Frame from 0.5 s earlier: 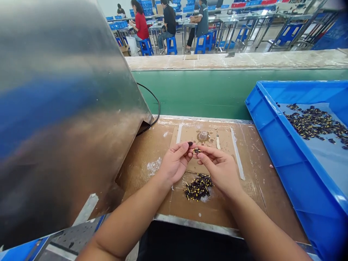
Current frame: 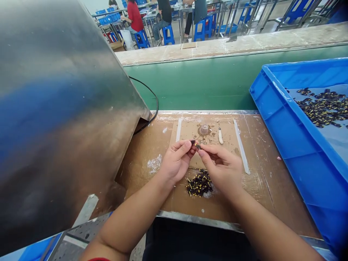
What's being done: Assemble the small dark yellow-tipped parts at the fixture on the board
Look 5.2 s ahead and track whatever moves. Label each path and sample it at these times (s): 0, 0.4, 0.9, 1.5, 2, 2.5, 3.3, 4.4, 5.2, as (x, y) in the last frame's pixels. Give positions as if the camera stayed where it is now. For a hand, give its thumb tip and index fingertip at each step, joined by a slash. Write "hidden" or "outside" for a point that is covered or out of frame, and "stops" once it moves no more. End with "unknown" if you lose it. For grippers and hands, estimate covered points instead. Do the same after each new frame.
small dark oval cap: (193, 142) (195, 143) (197, 145) (198, 145) (200, 145) (202, 146) (205, 149) hidden hidden
small dark yellow-tipped part: (198, 146) (198, 147) (199, 148) (200, 148) (202, 148) (205, 148) (206, 150) hidden hidden
left hand: (192, 143)/(192, 142) (194, 144)/(194, 142) (196, 148)/(197, 145) (197, 148)/(198, 144) (200, 151)/(202, 147) (204, 150)/(204, 147) (207, 153)/(205, 151) (204, 155)/(200, 148) (203, 153)/(197, 147)
right hand: (201, 154)/(199, 147) (201, 153)/(199, 146) (203, 154)/(200, 148) (205, 152)/(200, 148) (207, 152)/(202, 148) (212, 149)/(203, 141) (211, 147)/(204, 141) outside/(338, 255) (284, 226)/(285, 231)

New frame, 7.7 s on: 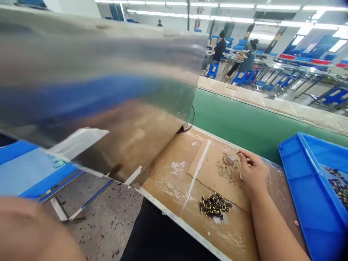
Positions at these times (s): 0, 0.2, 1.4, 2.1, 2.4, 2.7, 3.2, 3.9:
small dark oval cap: hidden hidden (219, 157) (223, 160) (231, 168) (233, 170) (230, 167) (231, 167)
small dark yellow-tipped part: (238, 153) (238, 155) (245, 152) (255, 160) (241, 173) (242, 174) (244, 175) (237, 173)
right hand: (240, 154)/(239, 150) (241, 156)/(238, 152) (248, 155)/(246, 151) (260, 160)/(257, 159) (245, 171)/(241, 174) (247, 172)/(241, 174) (248, 173)/(243, 174) (238, 179)/(239, 173)

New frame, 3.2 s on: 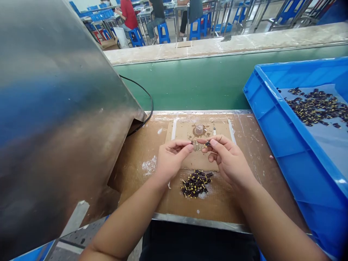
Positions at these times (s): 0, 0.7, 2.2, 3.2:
small dark yellow-tipped part: (208, 144) (197, 147) stops
right hand: (210, 141)/(207, 143) (200, 153)/(198, 146) (204, 153)/(198, 149) (204, 152)/(199, 147)

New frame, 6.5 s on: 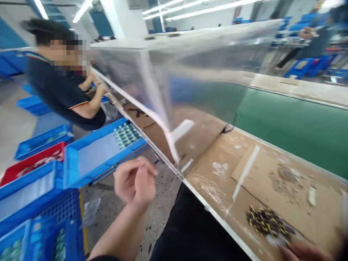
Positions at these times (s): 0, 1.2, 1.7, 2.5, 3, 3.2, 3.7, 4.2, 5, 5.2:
small dark oval cap: hidden hidden (290, 176) (278, 172) (278, 172) (278, 172) (279, 171) (278, 168) (299, 181) (292, 179)
small dark yellow-tipped part: hidden (307, 170) (319, 171) (312, 171) (301, 171) (301, 171) (321, 171) (318, 174) (315, 194) (309, 194)

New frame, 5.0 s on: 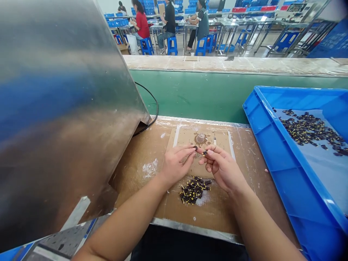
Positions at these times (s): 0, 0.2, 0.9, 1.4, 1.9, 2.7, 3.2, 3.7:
small dark oval cap: (195, 148) (193, 149) (192, 152) (193, 153) (196, 154) (221, 153) hidden hidden
small dark yellow-tipped part: (205, 153) (202, 155) (199, 155) (196, 156) (197, 158) (224, 154) hidden hidden
left hand: (196, 155)/(198, 151) (194, 152)/(194, 150) (193, 154)/(189, 154) (194, 156)/(191, 154) (195, 157)/(193, 155) (187, 150)/(188, 147) unknown
right hand: (207, 151)/(205, 151) (204, 153)/(202, 153) (201, 160)/(200, 153) (199, 162)/(197, 154) (201, 161)/(198, 156) (228, 162)/(228, 157) outside (280, 244)/(282, 250)

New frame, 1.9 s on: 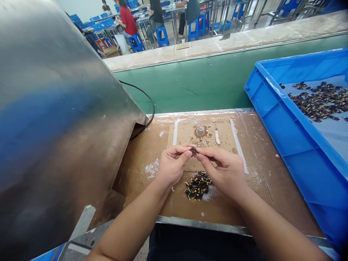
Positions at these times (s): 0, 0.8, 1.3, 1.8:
small dark oval cap: (193, 149) (218, 145) hidden hidden
small dark yellow-tipped part: (195, 153) (222, 147) hidden hidden
left hand: (193, 153)/(190, 151) (184, 146)/(186, 142) unknown
right hand: (200, 156)/(196, 151) (227, 154)/(226, 149) unknown

